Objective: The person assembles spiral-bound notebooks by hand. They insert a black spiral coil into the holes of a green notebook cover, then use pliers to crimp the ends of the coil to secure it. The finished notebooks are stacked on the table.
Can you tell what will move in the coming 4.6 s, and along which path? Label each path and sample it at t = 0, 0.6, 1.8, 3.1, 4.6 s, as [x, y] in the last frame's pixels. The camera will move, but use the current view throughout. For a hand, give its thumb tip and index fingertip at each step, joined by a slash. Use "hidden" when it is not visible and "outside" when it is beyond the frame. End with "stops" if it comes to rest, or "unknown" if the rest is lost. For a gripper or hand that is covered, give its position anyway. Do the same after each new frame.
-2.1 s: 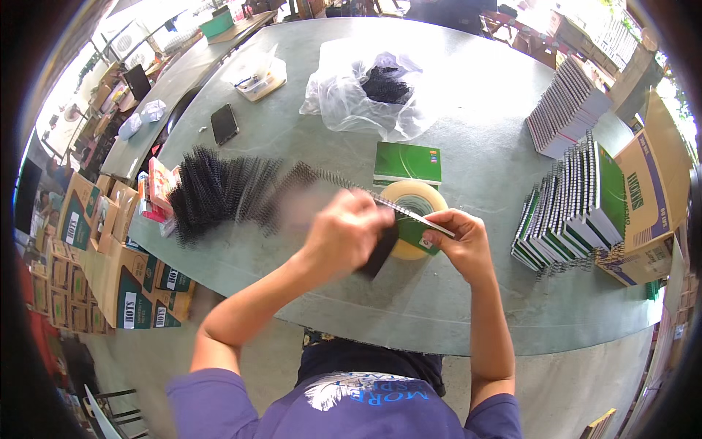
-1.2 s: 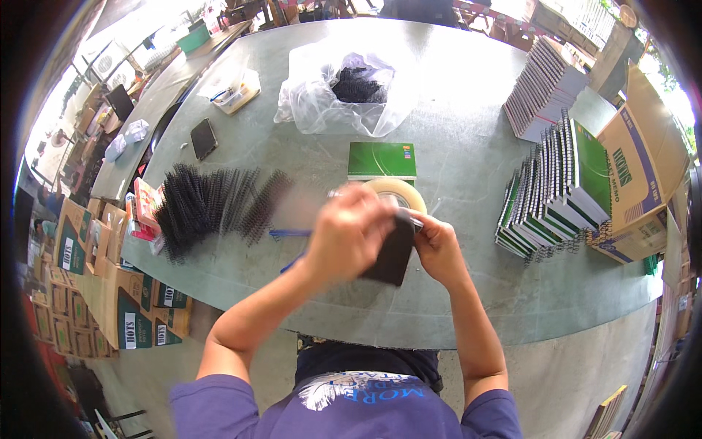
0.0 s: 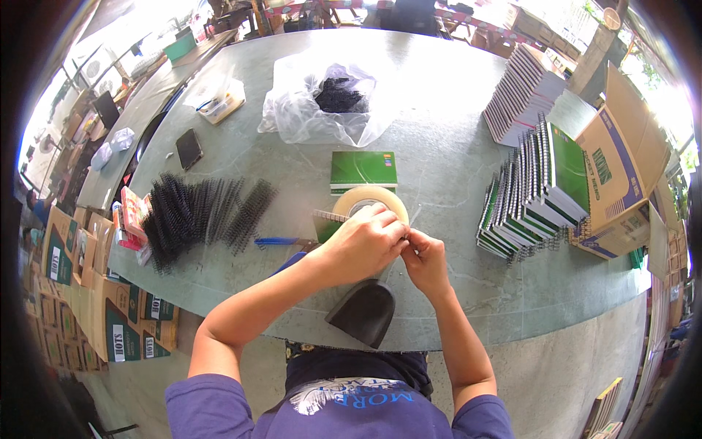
green pocket notebook: [353, 228] [415, 207] [567, 158] stops
green pocket notebook: [363, 168] [363, 168] [369, 170] [368, 224] [368, 220]
black spiral coil: [356, 221] [431, 189] [548, 150] stops
black spiral coil: hidden hidden hidden [307, 270] [299, 220]
left hand: [398, 245]/[405, 232] [393, 202]/[381, 156] [249, 210]/[234, 211] [324, 219]/[334, 231] [376, 300]/[377, 283]
right hand: [397, 242]/[392, 236] [454, 227]/[450, 218] [355, 182]/[348, 175] [347, 226]/[341, 217] [382, 219]/[382, 206]

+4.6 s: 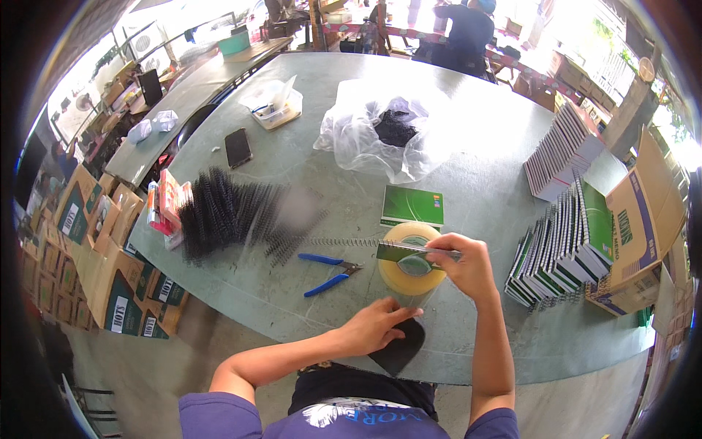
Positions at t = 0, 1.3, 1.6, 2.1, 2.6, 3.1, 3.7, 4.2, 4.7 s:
black rubber pad: [399, 346] [409, 270] [419, 275] [403, 329] [393, 327] stops
green pocket notebook: [417, 255] [431, 271] [434, 272] [417, 257] [412, 256] [410, 260] [465, 241] [605, 227] [598, 222]
black spiral coil: [349, 243] [424, 251] [437, 255] [431, 250] [426, 252] [422, 257] [505, 239] [642, 265] [623, 235]
left hand: [408, 329]/[411, 314] [403, 267]/[412, 256] [420, 271]/[433, 260] [412, 307]/[426, 294] [449, 281]/[458, 271] [448, 288]/[456, 281] [433, 205]/[437, 189] [589, 231]/[600, 216] [380, 221]/[388, 209]
right hand: [428, 256]/[430, 243] [429, 275]/[425, 261] [426, 275]/[424, 258] [431, 271]/[433, 255] [436, 276]/[433, 267] [439, 285]/[435, 275] [470, 309]/[460, 298] unknown

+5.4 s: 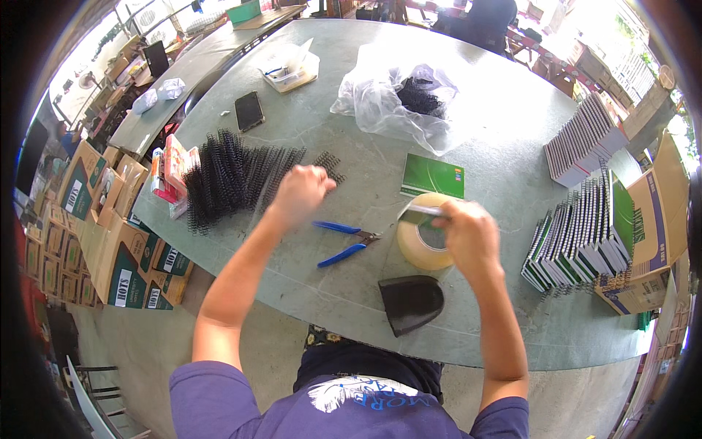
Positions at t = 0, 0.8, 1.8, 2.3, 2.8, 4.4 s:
black rubber pad: [410, 303] [410, 303] [410, 303] [410, 303] [414, 312] [454, 271]
green pocket notebook: [437, 215] [440, 223] [442, 230] [441, 229] [437, 230] [446, 242]
black spiral coil: [322, 176] [356, 192] [362, 201] [362, 197] [373, 193] [432, 214]
left hand: [333, 188]/[323, 184] [391, 211]/[392, 200] [400, 213]/[401, 205] [391, 215]/[391, 202] [420, 304]/[426, 285] [450, 240]/[464, 228]
right hand: [443, 220]/[443, 218] [428, 214]/[430, 203] [429, 224]/[420, 214] [419, 225]/[425, 214] [455, 231]/[457, 218] [451, 250]/[449, 232]

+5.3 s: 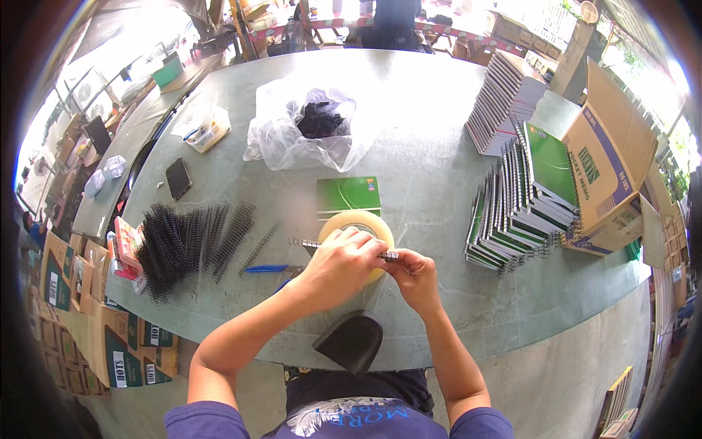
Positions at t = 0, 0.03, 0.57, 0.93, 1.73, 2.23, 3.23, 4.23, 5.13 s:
green pocket notebook: [351, 255] [351, 255] [344, 253] [342, 252] [543, 114] [551, 156] [563, 172] stops
green pocket notebook: [349, 194] [349, 194] [349, 194] [349, 194] [349, 194] [349, 194] [349, 192] [358, 229] [355, 240]
black spiral coil: [340, 249] [340, 249] [345, 248] [342, 248] [541, 93] [532, 150] [542, 164] stops
black spiral coil: hidden hidden hidden hidden hidden hidden hidden [257, 243] [288, 240]
left hand: [379, 263]/[383, 245] [381, 264]/[385, 246] [388, 271]/[395, 256] [387, 269]/[393, 261] [462, 98]/[466, 87] [519, 105]/[522, 106] [327, 218]/[326, 206] [283, 230]/[279, 222] [306, 238]/[302, 230]

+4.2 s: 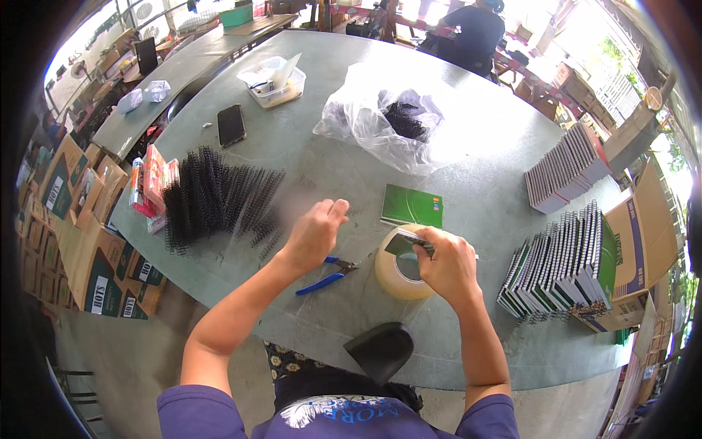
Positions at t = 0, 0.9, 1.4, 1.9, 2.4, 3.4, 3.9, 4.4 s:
black rubber pad: [381, 350] [381, 350] [381, 350] [405, 329] [394, 303] [436, 268] [394, 337] [394, 337]
green pocket notebook: [426, 247] [426, 261] [428, 262] [432, 265] [431, 272] [452, 273] [444, 279] [435, 281]
black spiral coil: [313, 225] [359, 237] [358, 240] [376, 240] [398, 253] [440, 263] [423, 266] [412, 263]
left hand: [345, 222]/[342, 211] [379, 241]/[376, 232] [378, 251]/[373, 235] [394, 315]/[407, 299] [385, 282]/[398, 272] [433, 263]/[446, 249] [429, 278]/[433, 266] [434, 279]/[435, 268]
right hand: [419, 249]/[417, 235] [407, 248]/[405, 242] [400, 255]/[404, 244] [440, 267]/[441, 252] [431, 270]/[432, 259] [424, 274]/[424, 258] [430, 277]/[430, 262] [442, 281]/[443, 268]

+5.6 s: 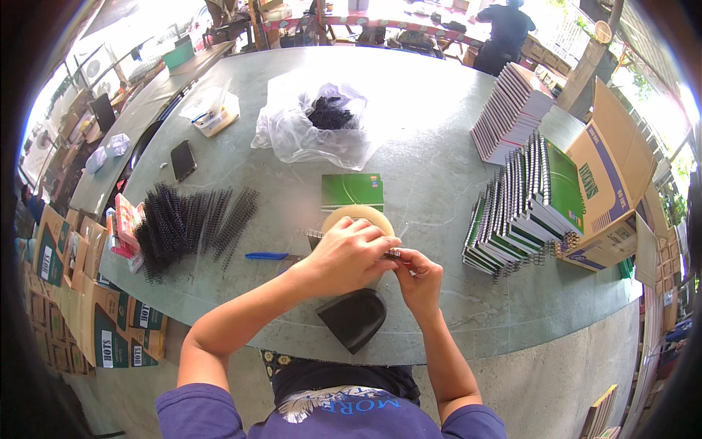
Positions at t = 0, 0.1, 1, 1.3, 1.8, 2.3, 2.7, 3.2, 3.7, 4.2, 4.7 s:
green pocket notebook: [353, 248] [349, 246] [347, 256] [362, 263] [367, 263] [472, 205] [572, 186] [567, 191] stops
green pocket notebook: [352, 189] [352, 189] [352, 189] [352, 189] [352, 189] [352, 189] [352, 189] [352, 190] [349, 197] [352, 232] [352, 230]
black spiral coil: [351, 244] [351, 238] [345, 244] [355, 244] [365, 248] [480, 182] [584, 201] [586, 200] hidden hidden hidden
black spiral coil: hidden hidden hidden hidden hidden hidden hidden hidden hidden [221, 221] [278, 233]
left hand: [390, 266]/[392, 244] [393, 266]/[398, 250] [377, 259]/[392, 248] [385, 260]/[395, 245] [390, 267]/[383, 256] [423, 183]/[414, 161] [553, 204]/[559, 195] [325, 208]/[325, 199] [303, 200]/[297, 196] [235, 232]/[229, 231] [302, 243]/[303, 209]
right hand: [393, 260]/[394, 250] [395, 260]/[394, 251] [393, 259]/[390, 251] [401, 255]/[399, 244] [405, 260]/[395, 250] [515, 238]/[519, 218] [511, 273]/[519, 253] [445, 244]/[445, 231] [352, 195]/[350, 191] [346, 238]/[349, 227] [334, 243]/[340, 224]

